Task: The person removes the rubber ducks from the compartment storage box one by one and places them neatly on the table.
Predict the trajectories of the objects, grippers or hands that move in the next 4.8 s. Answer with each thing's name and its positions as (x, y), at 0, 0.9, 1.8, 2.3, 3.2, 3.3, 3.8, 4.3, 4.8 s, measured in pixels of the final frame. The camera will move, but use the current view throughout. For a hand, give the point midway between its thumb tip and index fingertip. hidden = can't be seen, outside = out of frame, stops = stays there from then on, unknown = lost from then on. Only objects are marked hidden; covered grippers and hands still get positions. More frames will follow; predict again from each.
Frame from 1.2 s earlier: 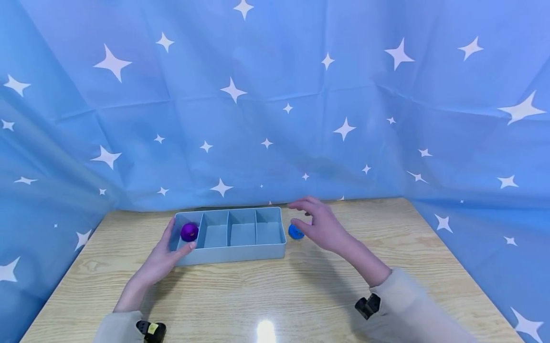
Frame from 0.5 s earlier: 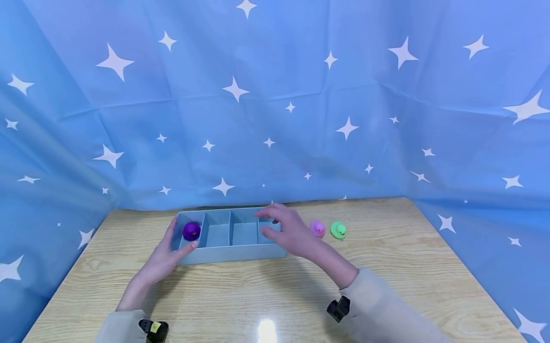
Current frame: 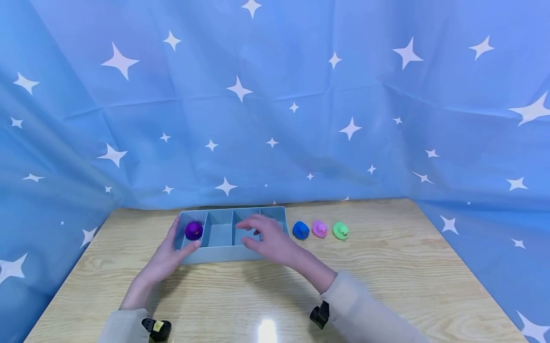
right hand: (246, 234) (237, 235) (232, 236) (230, 235) (230, 226) (232, 226) (225, 223) (209, 224) (192, 224)

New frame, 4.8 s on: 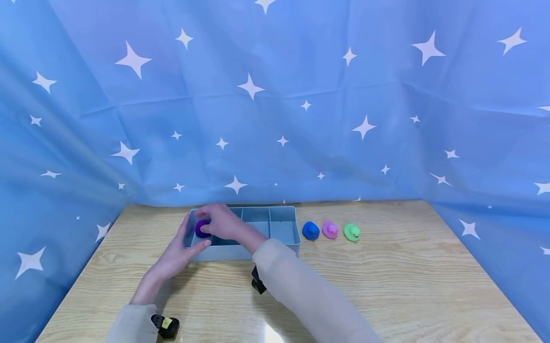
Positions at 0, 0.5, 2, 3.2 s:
purple rubber duck: (203, 228) (202, 228) (252, 202) (369, 219)
right hand: (202, 223) (205, 226) (258, 204) (378, 220)

